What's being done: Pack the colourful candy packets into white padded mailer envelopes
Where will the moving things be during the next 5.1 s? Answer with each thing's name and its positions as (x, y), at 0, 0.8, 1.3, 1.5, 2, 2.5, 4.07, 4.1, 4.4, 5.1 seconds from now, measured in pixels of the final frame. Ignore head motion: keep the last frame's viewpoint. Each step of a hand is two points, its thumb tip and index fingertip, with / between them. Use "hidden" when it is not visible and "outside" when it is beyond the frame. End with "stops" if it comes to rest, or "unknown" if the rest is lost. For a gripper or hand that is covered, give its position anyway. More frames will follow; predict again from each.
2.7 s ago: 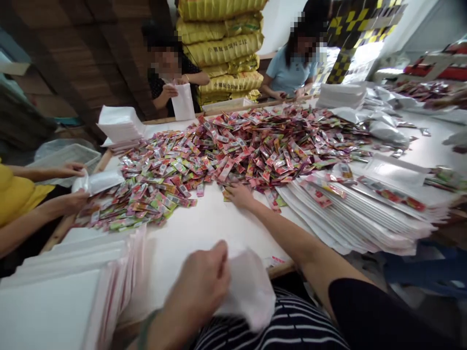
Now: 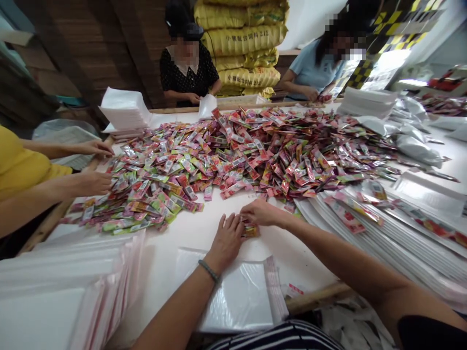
white padded mailer envelope: (232, 292) (232, 292) (232, 292) (232, 292) (232, 292) (232, 292) (211, 268) (209, 268) (244, 237) (243, 207)
bunch of colourful candy packets: (248, 229) (248, 229) (242, 229) (237, 224) (238, 224) (233, 225) hidden hidden (284, 288) (246, 193)
left hand: (245, 236)/(246, 224) (247, 241)/(248, 228) (242, 242)/(240, 228) (239, 237)/(225, 208) (238, 238)/(228, 212) (235, 233)/(227, 206) (262, 294)/(260, 242) (261, 290)/(259, 239) (261, 267)/(223, 206) (235, 241)/(187, 197)
right hand: (243, 212)/(242, 216) (252, 198)/(249, 199) (233, 194)/(230, 194) (227, 210)/(223, 205) (208, 194)/(205, 195) (234, 241)/(225, 211) (246, 273)/(238, 271) (246, 276)/(238, 275) (317, 317)/(266, 282) (243, 229)/(242, 204)

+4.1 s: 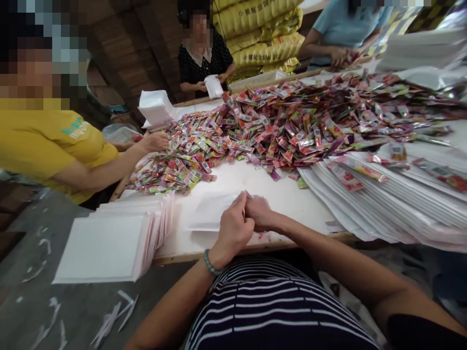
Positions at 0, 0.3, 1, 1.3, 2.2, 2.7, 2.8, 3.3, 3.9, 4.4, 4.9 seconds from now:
white padded mailer envelope: (214, 212) (227, 184) (238, 170) (233, 169) (258, 194) (262, 194) (261, 192) (269, 226) (276, 232) (277, 231) (272, 229)
bunch of colourful candy packets: hidden (222, 176) (238, 157) (233, 172) (269, 202) (271, 190) (272, 187) hidden hidden hidden hidden
left hand: (246, 221)/(248, 190) (227, 185)/(212, 159) (224, 185)/(193, 158) (229, 208)/(227, 196) (263, 224)/(255, 174) (249, 192)/(258, 188) (246, 187)/(253, 195) (247, 191)/(253, 194) (259, 189)/(259, 191) (262, 188)/(262, 187) (259, 188)/(255, 186)
right hand: (241, 219)/(235, 218) (230, 181)/(218, 180) (234, 181)/(237, 167) (246, 193)/(240, 172) (271, 185)/(272, 195) unknown

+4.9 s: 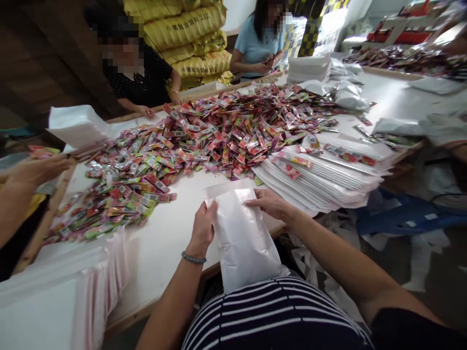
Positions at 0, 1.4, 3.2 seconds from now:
white padded mailer envelope: (242, 238) (250, 239) (383, 5)
left hand: (221, 201)/(218, 198) (225, 227)/(227, 235) (207, 231)/(206, 233)
right hand: (247, 205)/(244, 199) (271, 223)/(257, 222) (297, 62)/(288, 82)

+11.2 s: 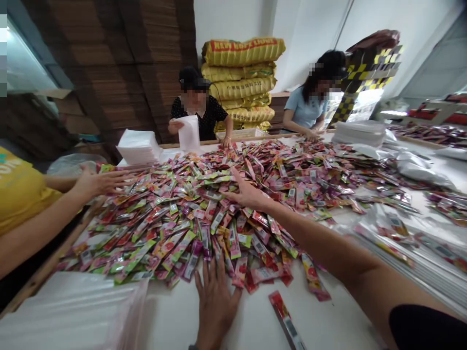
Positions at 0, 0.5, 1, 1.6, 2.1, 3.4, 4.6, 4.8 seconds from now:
bunch of colourful candy packets: hidden hidden hidden (269, 326) (263, 326) outside outside outside
left hand: (231, 282)/(220, 255) (232, 281)/(218, 254) (245, 286)/(233, 255) (247, 298)/(238, 305) (247, 295)/(241, 302) (216, 279)/(217, 262) (249, 328)/(261, 323) outside/(273, 337)
right hand: (222, 198)/(224, 178) (230, 218)/(231, 204) (252, 265)/(243, 250) (303, 292)/(299, 286) (283, 310)/(275, 311) (261, 278)/(253, 277) (278, 271)/(274, 256) (285, 275)/(273, 261)

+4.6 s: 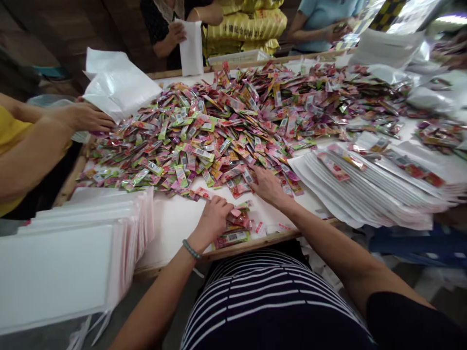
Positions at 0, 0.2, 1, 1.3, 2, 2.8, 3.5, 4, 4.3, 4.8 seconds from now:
white padded mailer envelope: (55, 277) (55, 277) (55, 277) (55, 277) (57, 286) (198, 204) (196, 213) (193, 219) (188, 220) (204, 201)
bunch of colourful candy packets: (235, 225) (248, 224) (230, 227) (230, 227) (244, 228) (241, 207) (239, 209) (234, 219) (233, 206) (214, 171)
left hand: (226, 212)/(235, 211) (235, 228)/(243, 217) (223, 195)/(223, 178) (226, 233)/(224, 219) (86, 286)/(96, 264) (234, 211)/(237, 216) (232, 209)/(232, 213) (226, 207)/(223, 210) (226, 201)/(220, 205) (193, 179)/(189, 183)
right hand: (252, 182)/(251, 173) (256, 183)/(249, 175) (236, 241)/(225, 214) (240, 234)/(227, 214) (252, 231)/(239, 218) (254, 209)/(244, 199) (245, 214)/(237, 204) (233, 225)/(222, 217) (238, 214)/(228, 210) (237, 203)/(228, 195)

